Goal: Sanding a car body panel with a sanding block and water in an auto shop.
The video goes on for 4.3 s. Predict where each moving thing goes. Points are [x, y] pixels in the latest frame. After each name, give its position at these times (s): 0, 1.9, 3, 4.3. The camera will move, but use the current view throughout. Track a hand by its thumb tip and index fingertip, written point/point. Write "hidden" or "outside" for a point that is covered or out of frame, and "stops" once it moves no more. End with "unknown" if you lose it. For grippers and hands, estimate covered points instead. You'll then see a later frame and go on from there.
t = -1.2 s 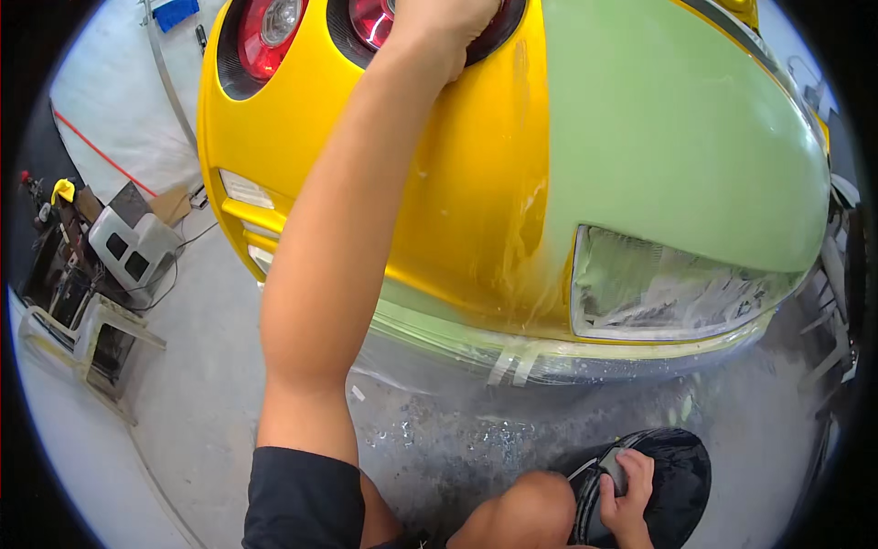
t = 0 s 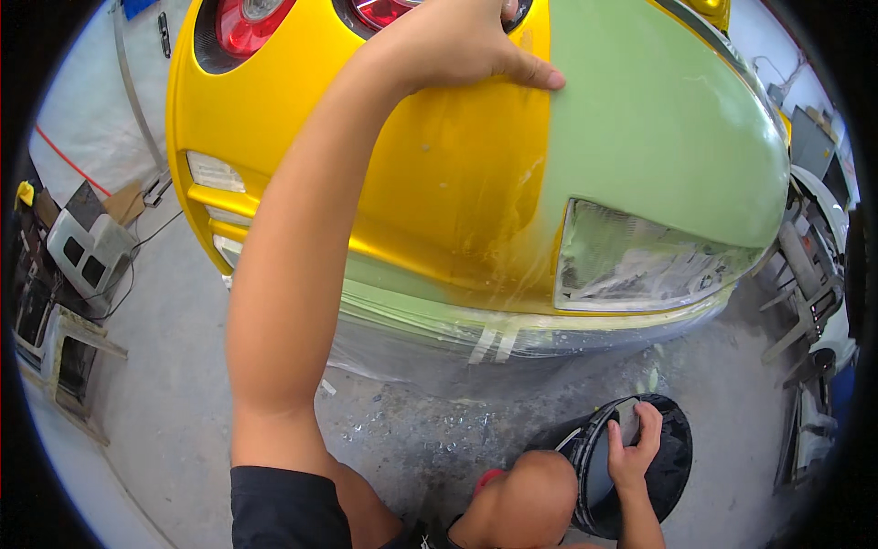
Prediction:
gray sanding block: [627, 421] [658, 404] [598, 10] [603, 99]
left hand: [550, 78]/[493, 27] [665, 289]/[670, 257] [329, 137]/[345, 163] [201, 144]/[241, 160]
right hand: [615, 426]/[636, 408] [647, 412]/[665, 394] outside [585, 124]/[597, 91]

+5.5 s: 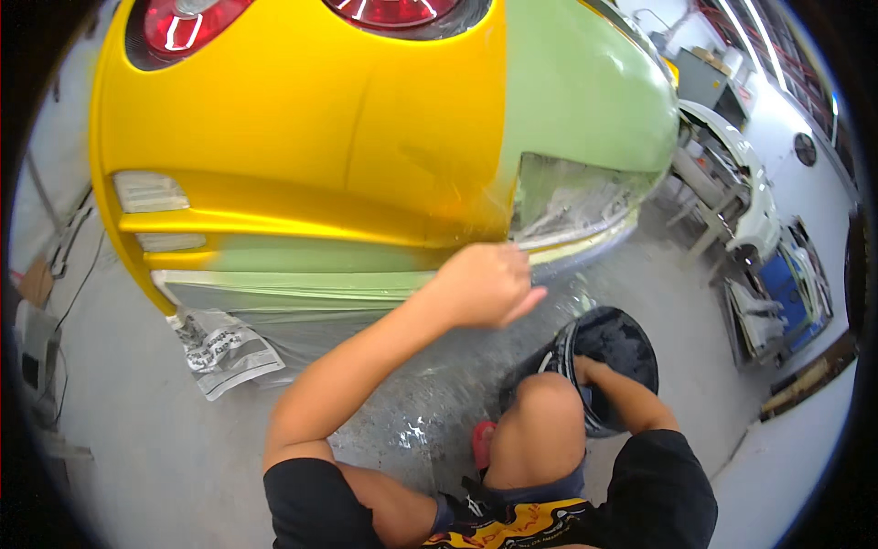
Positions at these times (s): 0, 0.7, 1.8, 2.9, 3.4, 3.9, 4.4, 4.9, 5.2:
gray sanding block: hidden [586, 341] [530, 16] [535, 122] [535, 139] [505, 198] [501, 196] [504, 201] [517, 171]
left hand: [528, 294]/[507, 279] [538, 324]/[539, 335] [507, 375]/[505, 341] [458, 383]/[474, 334] [392, 347]/[415, 280] [369, 373]/[413, 306] [397, 357]/[433, 291] [410, 350]/[446, 284] [400, 348]/[436, 279]
right hand: [566, 381]/[559, 368] [584, 359]/[582, 336] [514, 8]/outside [523, 125]/[530, 95] [517, 154]/[533, 124] [487, 216]/[502, 191] [483, 212]/[500, 186] [486, 218]/[502, 191] [497, 189]/[516, 162]

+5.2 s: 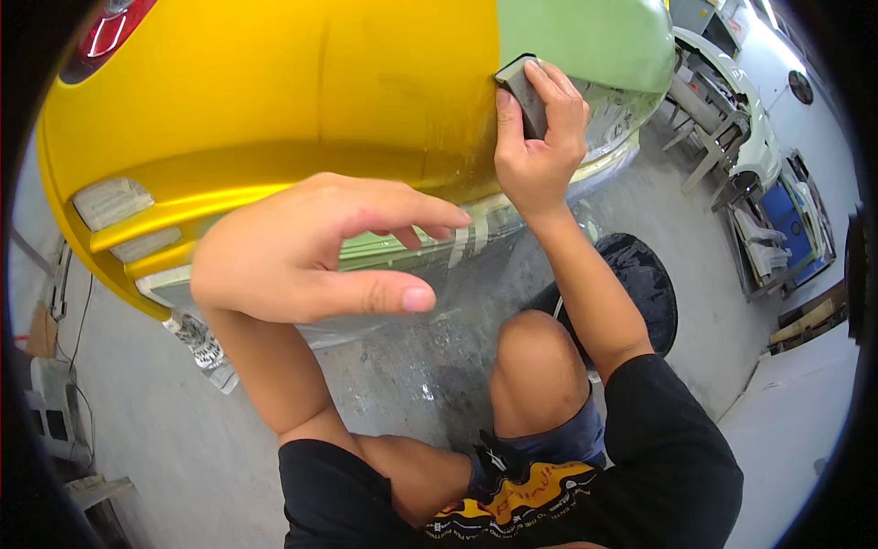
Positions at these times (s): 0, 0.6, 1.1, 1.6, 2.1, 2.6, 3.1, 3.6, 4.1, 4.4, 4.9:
gray sanding block: [523, 93] [532, 87] [520, 149] [538, 117] [506, 169] [525, 110] [530, 115] [506, 154] [514, 112] [515, 100] [511, 128]
left hand: [417, 310]/[448, 221] [541, 399]/[517, 366] [560, 415]/[554, 379] [543, 402]/[543, 352] [540, 390]/[549, 331] [529, 408]/[543, 347] [529, 412]/[547, 344] [527, 417]/[546, 349] [532, 401]/[547, 327] [539, 397]/[552, 325] [545, 397]/[561, 327]
right hand: [502, 115]/[521, 83] [508, 101]/[525, 70] [508, 136]/[525, 111] [517, 136]/[537, 105] [499, 168]/[510, 140] [511, 132]/[526, 100] [512, 128]/[529, 97] [501, 150]/[514, 122] [503, 136]/[514, 102] [506, 119]/[521, 83] [505, 126]/[519, 94]

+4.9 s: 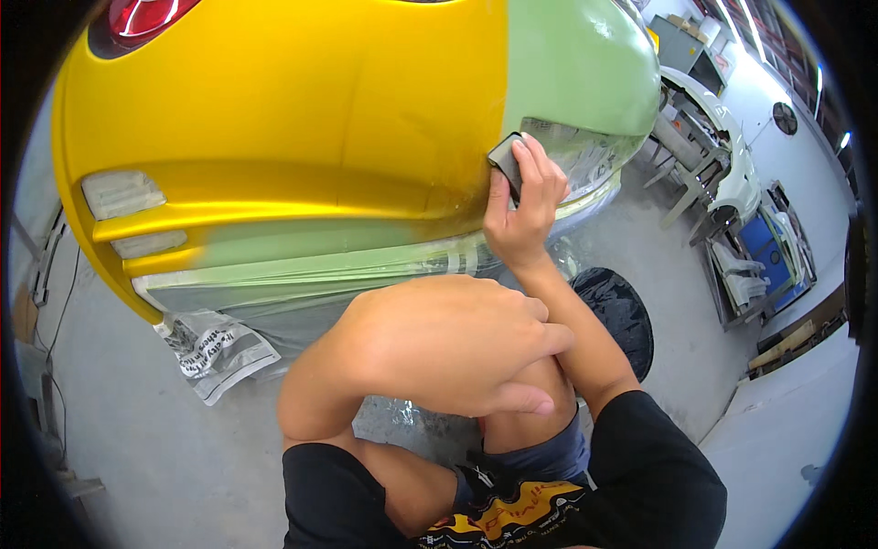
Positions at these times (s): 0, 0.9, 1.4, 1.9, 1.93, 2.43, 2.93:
gray sanding block: [508, 163] [525, 99] [500, 206] [581, 278] [581, 278] [584, 287] [579, 303]
left hand: [537, 409]/[549, 346] [534, 398]/[547, 336] [495, 156]/[495, 127] [490, 192]/[492, 129] [488, 201]/[491, 139] [475, 191]/[482, 127] [571, 325]/[566, 279]
right hand: [501, 161]/[518, 132] [507, 125]/[526, 89] [502, 216]/[513, 187] [572, 287]/[585, 268] [572, 288]/[585, 270] [576, 298]/[592, 273] [563, 315]/[590, 301]

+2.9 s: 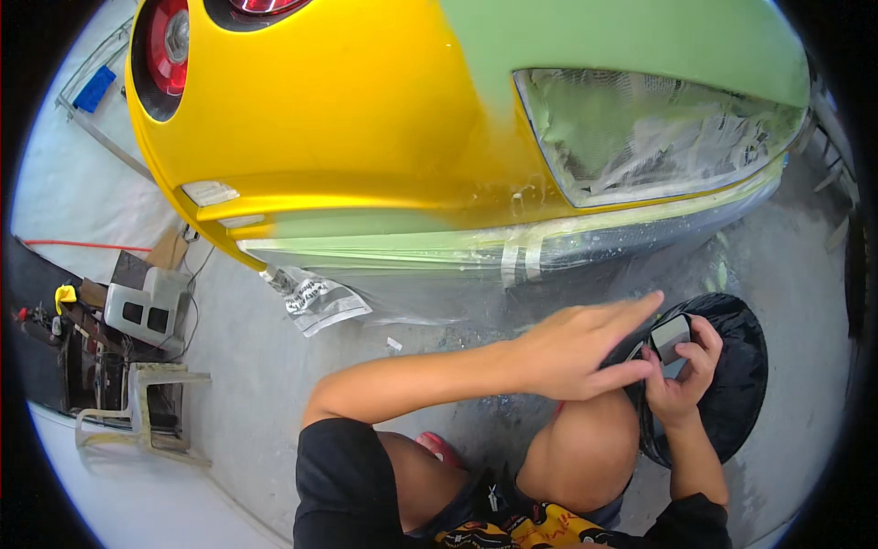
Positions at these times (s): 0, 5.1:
gray sanding block: [671, 342] [557, 147]
right hand: [650, 350]/[681, 345] [547, 171]/[555, 147]

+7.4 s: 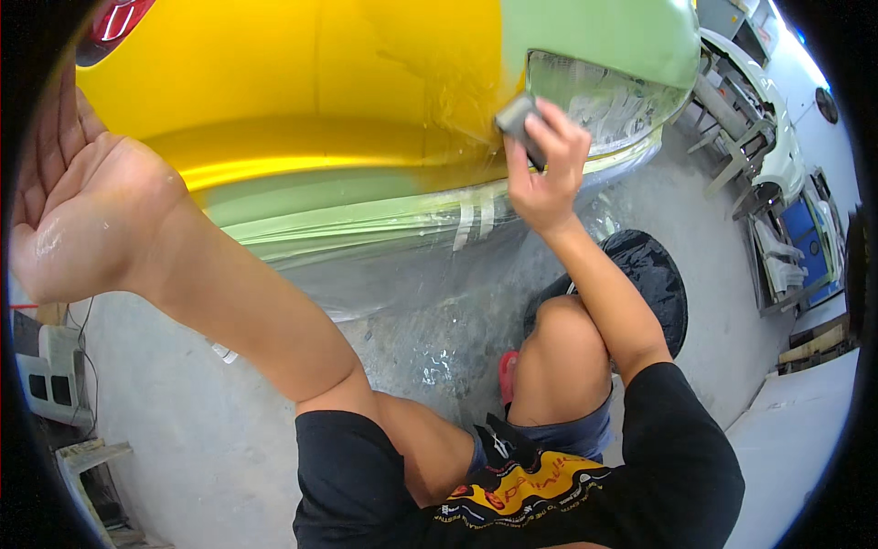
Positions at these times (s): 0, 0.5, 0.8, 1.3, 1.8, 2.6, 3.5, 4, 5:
gray sanding block: [521, 126] [512, 102] [519, 39] [519, 46] [517, 98] [638, 213] [618, 260] [602, 288] [591, 185]
right hand: [511, 137]/[529, 117] [502, 117]/[518, 92] [508, 57]/[524, 27] [512, 62]/[524, 29] [514, 113]/[524, 84] [628, 220]/[644, 204] [612, 271]/[623, 250] [607, 294]/[605, 283] [589, 199]/[591, 171]

